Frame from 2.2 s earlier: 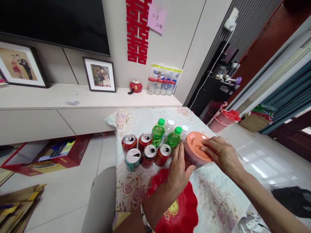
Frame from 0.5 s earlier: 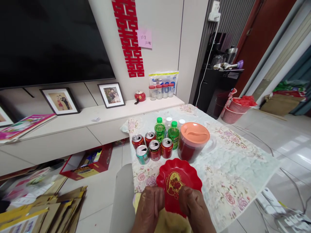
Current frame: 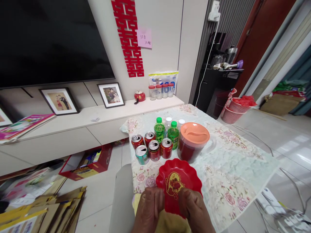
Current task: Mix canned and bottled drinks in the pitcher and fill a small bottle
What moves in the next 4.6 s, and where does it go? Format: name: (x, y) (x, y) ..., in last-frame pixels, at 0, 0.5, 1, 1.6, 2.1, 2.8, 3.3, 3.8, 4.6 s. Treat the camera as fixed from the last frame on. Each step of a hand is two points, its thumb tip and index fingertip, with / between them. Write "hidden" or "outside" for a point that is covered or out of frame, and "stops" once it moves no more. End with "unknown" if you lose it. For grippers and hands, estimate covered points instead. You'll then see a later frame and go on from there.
yellow cloth: (170, 223) (170, 223) (157, 224) (207, 208) (270, 189) (205, 167) stops
small clear plastic bottle: (180, 127) (180, 127) (180, 127) (180, 127) (180, 127) (180, 127) hidden hidden (172, 181)
left hand: (149, 187)/(155, 212) (151, 187)/(155, 212) (160, 187)/(164, 192) (159, 216)/(162, 214) (171, 217)/(174, 219) (150, 185)/(149, 179) (149, 187)/(148, 181) (154, 190)/(149, 179) unknown
right hand: (183, 189)/(186, 212) (183, 190)/(186, 213) (164, 225)/(168, 222) unknown

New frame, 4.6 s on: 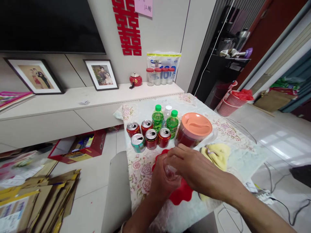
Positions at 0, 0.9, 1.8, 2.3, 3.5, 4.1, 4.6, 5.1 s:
clear pitcher with orange lid: (193, 131) (193, 131) (193, 131) (193, 131) (193, 132) (200, 139) (218, 149) (209, 170)
small clear plastic bottle: (170, 172) (170, 170) (168, 170) (170, 169) (163, 163) (165, 161) (165, 160) (167, 160)
white bottle cap: hidden (202, 153) hidden hidden (194, 163) (194, 163) hidden hidden
right hand: (183, 170)/(172, 174) (201, 156)/(196, 148) (209, 178)/(208, 168) (214, 135)/(209, 134) (214, 130)/(209, 131) (223, 139)/(230, 150) (253, 152)/(260, 151) (245, 167)/(240, 160)

